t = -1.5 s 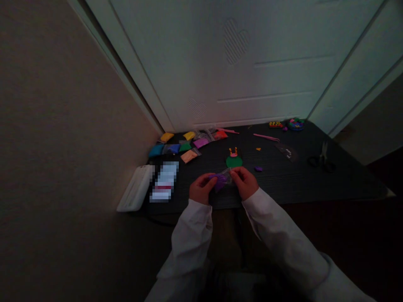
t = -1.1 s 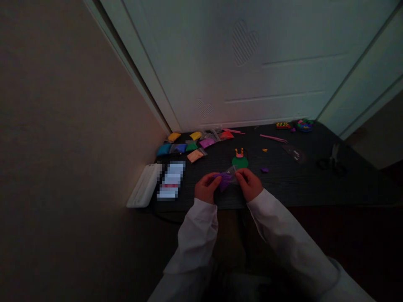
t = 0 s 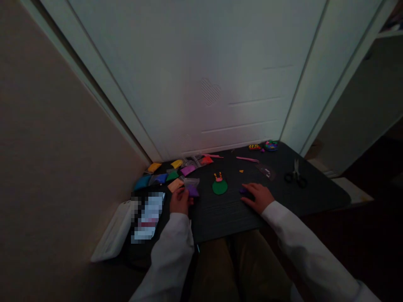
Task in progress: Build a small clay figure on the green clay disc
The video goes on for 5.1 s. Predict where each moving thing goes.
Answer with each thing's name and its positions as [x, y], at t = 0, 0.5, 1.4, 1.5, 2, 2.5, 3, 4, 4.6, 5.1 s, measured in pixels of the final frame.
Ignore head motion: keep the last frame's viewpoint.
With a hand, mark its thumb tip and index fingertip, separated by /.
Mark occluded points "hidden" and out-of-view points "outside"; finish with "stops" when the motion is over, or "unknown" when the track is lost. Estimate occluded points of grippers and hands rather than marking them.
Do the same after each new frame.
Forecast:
bag of dark purple clay: [192, 188] [194, 180] stops
small piece of purple clay: [243, 190] [237, 192] [226, 196] [226, 197] [223, 196] [218, 196] [222, 200] [231, 191] [231, 190] [232, 195]
left hand: [190, 189]/[186, 189] [183, 185]/[177, 181] [223, 199]/[224, 194] [224, 199]/[225, 194] [222, 197]/[223, 195] [218, 195]/[217, 202] [219, 195]/[221, 204] [181, 193]/[167, 189] [185, 195]/[178, 189] [185, 195]/[181, 191]
right hand: [245, 197]/[243, 184] [246, 187]/[246, 184] [229, 198]/[230, 194] [229, 198]/[229, 196] [230, 196]/[227, 194] [230, 196]/[227, 195] [225, 206]/[222, 197] [231, 197]/[235, 194] [234, 192]/[231, 189] [235, 204]/[234, 200]

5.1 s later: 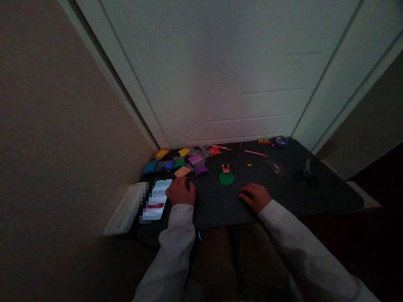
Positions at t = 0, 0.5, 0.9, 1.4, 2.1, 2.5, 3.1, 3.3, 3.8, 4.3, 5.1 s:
small piece of purple clay: [239, 186] [240, 191] [240, 194] [237, 195] [246, 194] [251, 194] hidden hidden hidden hidden [247, 193]
right hand: [241, 196]/[239, 192] [234, 222]/[229, 200] [238, 211]/[238, 192] [240, 209]/[240, 191] [245, 192]/[245, 191] [251, 175]/[255, 181] [241, 184]/[248, 187] [239, 188]/[248, 191] [240, 188]/[247, 191] [239, 188]/[247, 191] [251, 196]/[251, 194]

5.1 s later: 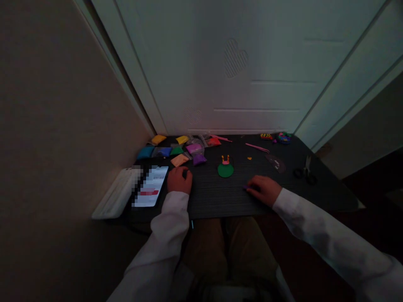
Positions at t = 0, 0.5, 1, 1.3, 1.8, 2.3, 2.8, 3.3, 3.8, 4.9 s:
small piece of purple clay: [246, 187] [253, 178] hidden hidden hidden [254, 177] [252, 176] [253, 177] [251, 179] hidden
right hand: [249, 190]/[249, 188] [253, 185]/[256, 177] [251, 194]/[249, 176] [249, 196]/[247, 177] [251, 193]/[250, 175] [253, 191]/[253, 173] [253, 189]/[251, 173] [254, 187]/[254, 171] [256, 180]/[252, 176] [238, 184]/[242, 168]

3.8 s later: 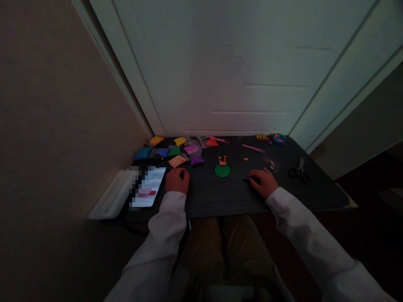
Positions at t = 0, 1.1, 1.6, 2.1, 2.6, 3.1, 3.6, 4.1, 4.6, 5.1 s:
left hand: [186, 173]/[186, 171] [187, 172]/[186, 171] [187, 172]/[187, 171] [187, 172]/[187, 171] [187, 172]/[187, 171] [187, 172]/[187, 171] [187, 173]/[188, 172] [191, 176]/[190, 173] [192, 177]/[190, 173] [194, 177]/[192, 172]
right hand: [251, 180]/[248, 176] [234, 184]/[239, 168] [235, 183]/[240, 165] [338, 83]/[305, 90] [233, 172]/[239, 174] [234, 171]/[241, 175] [233, 176]/[238, 181] [234, 178]/[237, 183] [234, 181]/[239, 185] [238, 175]/[240, 178]

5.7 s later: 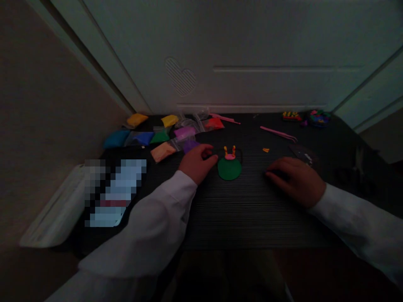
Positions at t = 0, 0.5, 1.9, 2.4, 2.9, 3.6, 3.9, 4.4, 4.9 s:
left hand: [217, 156]/[214, 150] [216, 165]/[215, 158] [219, 160]/[222, 155] [219, 161]/[221, 157] [221, 161]/[222, 155] [221, 160]/[222, 154] [221, 160]/[223, 154] [221, 159]/[222, 154] [224, 159]/[224, 149]
right hand: [270, 176]/[267, 171] [257, 165]/[255, 157] [245, 165]/[243, 162] [245, 165]/[241, 161] [241, 165]/[239, 151] [233, 164]/[234, 154] [232, 165]/[233, 156] [233, 164]/[233, 153] [231, 166]/[232, 160]

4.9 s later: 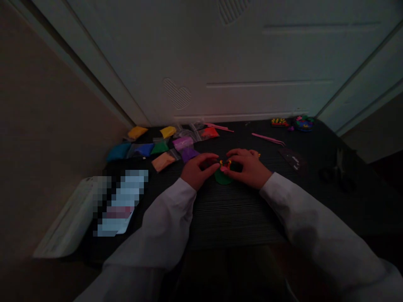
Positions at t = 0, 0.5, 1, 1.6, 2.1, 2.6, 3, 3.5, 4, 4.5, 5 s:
small piece of purple clay: hidden hidden [260, 168] [260, 168] [260, 168] [260, 168] [260, 168] [260, 168] [260, 168] [260, 168] [245, 175]
green clay disc with small figure: [224, 173] [224, 173] [224, 173] [224, 173] [224, 173] [225, 172] [225, 171] [226, 170] [218, 157] stops
left hand: [219, 166]/[219, 157] [222, 166]/[223, 161] [223, 167]/[221, 158] [222, 166]/[222, 161] [223, 170]/[220, 152] [224, 187]/[218, 147] [222, 183]/[217, 147] [218, 170]/[212, 147] [213, 157]/[207, 145] [209, 157]/[203, 141] [208, 154]/[202, 140]
right hand: [226, 172]/[227, 166] [226, 171]/[226, 165] [226, 166]/[224, 162] [226, 165]/[224, 162] [229, 166]/[225, 157] [253, 144]/[250, 138] [251, 145]/[248, 140] [252, 145]/[247, 142] [253, 143]/[249, 141] [269, 156]/[267, 151] [253, 178]/[250, 172]

